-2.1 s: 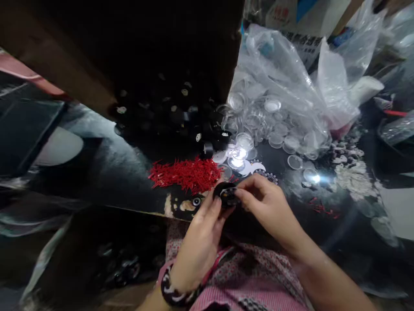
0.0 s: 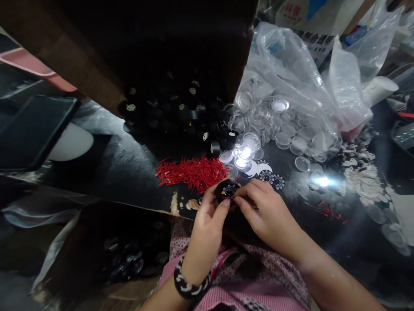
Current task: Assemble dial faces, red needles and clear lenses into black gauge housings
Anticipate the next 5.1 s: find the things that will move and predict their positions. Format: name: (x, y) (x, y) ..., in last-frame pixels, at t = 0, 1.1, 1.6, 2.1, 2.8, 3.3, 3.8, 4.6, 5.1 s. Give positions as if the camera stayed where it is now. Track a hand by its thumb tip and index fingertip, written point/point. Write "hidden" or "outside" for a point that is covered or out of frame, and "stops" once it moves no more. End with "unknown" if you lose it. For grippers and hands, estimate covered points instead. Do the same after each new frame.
black round gauge housing: (226, 191) (228, 195) (229, 196) (240, 199) (210, 230) hidden hidden hidden hidden
black round gauge housing: (215, 149) (215, 149) (215, 149) (215, 149) (215, 149) (202, 149) (213, 164) (235, 192) (236, 200)
black numbered dial face: (229, 190) hidden (232, 196) (240, 199) hidden hidden hidden hidden hidden
black numbered dial face: (266, 176) (266, 176) (266, 176) (266, 176) (266, 176) (266, 176) (266, 176) (249, 193) (239, 200)
clear round lens: (302, 163) (302, 163) (308, 162) (245, 197) hidden hidden hidden hidden hidden
left hand: (228, 196)/(225, 183) (228, 203)/(226, 186) (223, 200)/(222, 187) (230, 194)/(238, 189) (209, 232)/(212, 215) (209, 159)/(203, 144) unknown
right hand: (236, 198)/(234, 203) (236, 197)/(234, 200) (294, 165)/(295, 159) (252, 192)/(244, 184) (212, 205)/(221, 213) (226, 201)/(226, 210) (267, 185)/(265, 169) (254, 187)/(248, 181) (243, 197)/(247, 193)

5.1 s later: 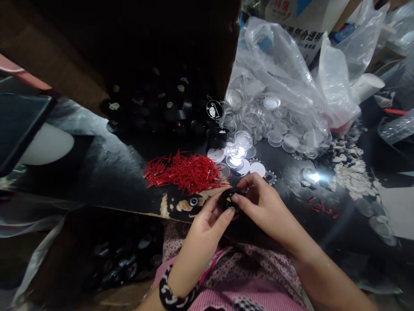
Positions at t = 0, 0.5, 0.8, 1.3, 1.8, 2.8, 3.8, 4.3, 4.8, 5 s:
black round gauge housing: (228, 200) (206, 203) (204, 195) (202, 198) (204, 193) (222, 195) (222, 198) (225, 196) (196, 187) (195, 183)
black numbered dial face: (232, 200) (207, 203) (205, 195) (204, 198) (204, 192) (224, 194) (224, 196) (227, 194) (197, 185) (196, 182)
left hand: (232, 205)/(232, 189) (205, 203)/(205, 193) (202, 194)/(204, 184) (199, 199)/(202, 189) (204, 194)/(211, 184) (226, 201)/(224, 187) (223, 201)/(223, 187) (229, 198)/(227, 185) (198, 186)/(197, 176) (198, 185)/(195, 174)
right hand: (235, 197)/(239, 193) (232, 175)/(232, 176) (230, 181)/(233, 183) (227, 178)/(231, 180) (228, 194)/(229, 194) (231, 200)/(234, 207) (232, 201)/(226, 198) (232, 197)/(234, 198) (294, 196)/(290, 197) (243, 191)/(239, 191)

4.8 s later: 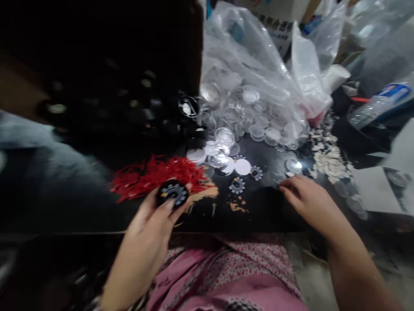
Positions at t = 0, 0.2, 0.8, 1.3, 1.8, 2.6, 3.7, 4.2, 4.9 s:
black round gauge housing: (172, 195) (169, 191) (171, 207) (182, 201) (197, 194) (198, 200) (198, 191) (200, 192) (175, 240)
black numbered dial face: (173, 194) (171, 190) (173, 207) (184, 200) (199, 192) (200, 198) (200, 191) (200, 192) hidden
clear round lens: hidden hidden hidden hidden hidden hidden (221, 140) (198, 192) hidden
left hand: (174, 195)/(172, 183) (173, 193)/(170, 181) (168, 208)/(175, 195) (182, 202)/(184, 188) (200, 200)/(197, 185) (201, 207)/(201, 189) (188, 193)/(195, 183) (188, 191)/(199, 183) (174, 243)/(179, 222)
right hand: (277, 189)/(274, 190) (227, 192)/(222, 192) (203, 184)/(207, 184) (205, 196)/(205, 195) (208, 198)/(207, 205) (210, 206)/(210, 211) (228, 143)/(222, 133) (213, 184)/(198, 168) (179, 204)/(189, 214)

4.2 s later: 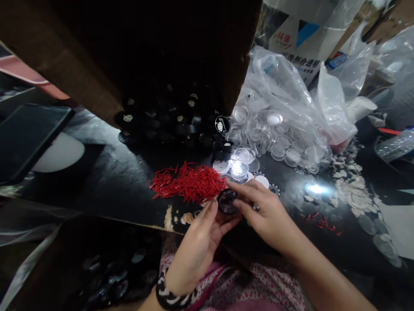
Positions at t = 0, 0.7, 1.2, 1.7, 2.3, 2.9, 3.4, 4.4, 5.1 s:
black round gauge housing: (228, 201) (201, 241) hidden hidden hidden hidden hidden hidden hidden
black round gauge housing: (223, 150) (223, 150) (222, 152) (222, 145) (230, 222) (225, 217) (223, 201) (233, 219) (216, 207)
black numbered dial face with white back: (262, 182) (262, 182) (262, 182) (262, 182) (262, 182) (261, 182) (239, 202) (236, 219) (218, 206)
left hand: (219, 199)/(227, 192) (198, 245)/(202, 226) (225, 159)/(226, 146) (227, 154)/(228, 152) (232, 222)/(232, 205) (217, 206)/(226, 201) (214, 194)/(226, 186) (236, 221)/(235, 206) (215, 208)/(216, 197)
right hand: (241, 196)/(229, 179) (213, 209)/(217, 220) (227, 211)/(224, 218) (245, 193)/(240, 193) (245, 218)/(246, 213) (263, 187)/(265, 178) (245, 210)/(238, 189) (244, 217)/(244, 211) (232, 207)/(234, 208)

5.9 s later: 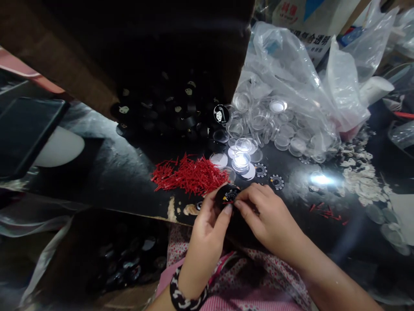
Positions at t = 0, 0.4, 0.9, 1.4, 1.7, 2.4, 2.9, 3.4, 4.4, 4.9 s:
black round gauge housing: (228, 196) (226, 201) (224, 206) (224, 207) (226, 199) (226, 195) (219, 195) (231, 211) hidden hidden
black round gauge housing: hidden hidden hidden hidden hidden hidden hidden hidden (198, 196) (211, 204)
black numbered dial face with white back: (230, 194) hidden hidden hidden (230, 197) (230, 193) (218, 195) hidden hidden hidden
black numbered dial face: (259, 190) (259, 190) (259, 190) (259, 190) (259, 190) (259, 190) (259, 190) (259, 190) (259, 190) (245, 233)
clear round lens: hidden hidden hidden hidden hidden (244, 149) (220, 193) (231, 209) hidden hidden
left hand: (230, 204)/(227, 189) (232, 207)/(231, 193) (229, 211)/(227, 195) (228, 211)/(228, 195) (228, 205)/(226, 187) (220, 199)/(220, 183) (215, 192)/(222, 180) (237, 212)/(235, 189) unknown
right hand: (238, 202)/(237, 207) (239, 207)/(240, 217) (236, 210)/(237, 220) (235, 211)/(238, 222) (236, 202)/(233, 201) (239, 153)/(245, 140) (233, 190)/(218, 178) (230, 179)/(236, 198) (204, 208)/(205, 196) (246, 245)/(242, 220)

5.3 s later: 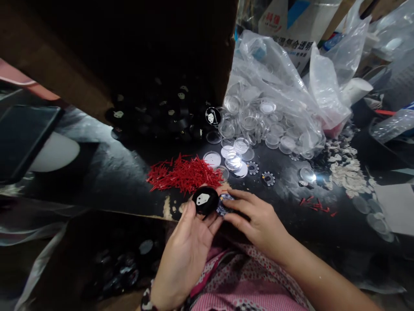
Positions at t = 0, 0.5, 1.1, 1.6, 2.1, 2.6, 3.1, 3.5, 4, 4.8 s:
black round gauge housing: (205, 200) (216, 199) (220, 211) (193, 208) (194, 199) (192, 199) (192, 196) (211, 196) (213, 199) (211, 192)
black numbered dial face: (224, 204) (221, 200) (221, 210) (193, 207) (193, 198) (191, 198) (191, 195) (212, 196) (214, 198) (213, 190)
left hand: (195, 198)/(209, 187) (214, 203)/(216, 189) (222, 214)/(222, 198) (194, 209)/(194, 198) (195, 201)/(201, 193) (193, 202)/(197, 189) (197, 201)/(193, 185) (213, 203)/(211, 192) (212, 205)/(212, 190) (202, 196)/(204, 183)
right hand: (226, 214)/(221, 203) (227, 193)/(225, 191) (229, 208)/(228, 200) (220, 189)/(222, 189) (218, 199)/(217, 199) (221, 198)/(221, 200) (217, 202)/(216, 205) (221, 201)/(221, 207) (221, 206)/(224, 213) (230, 159)/(231, 150)

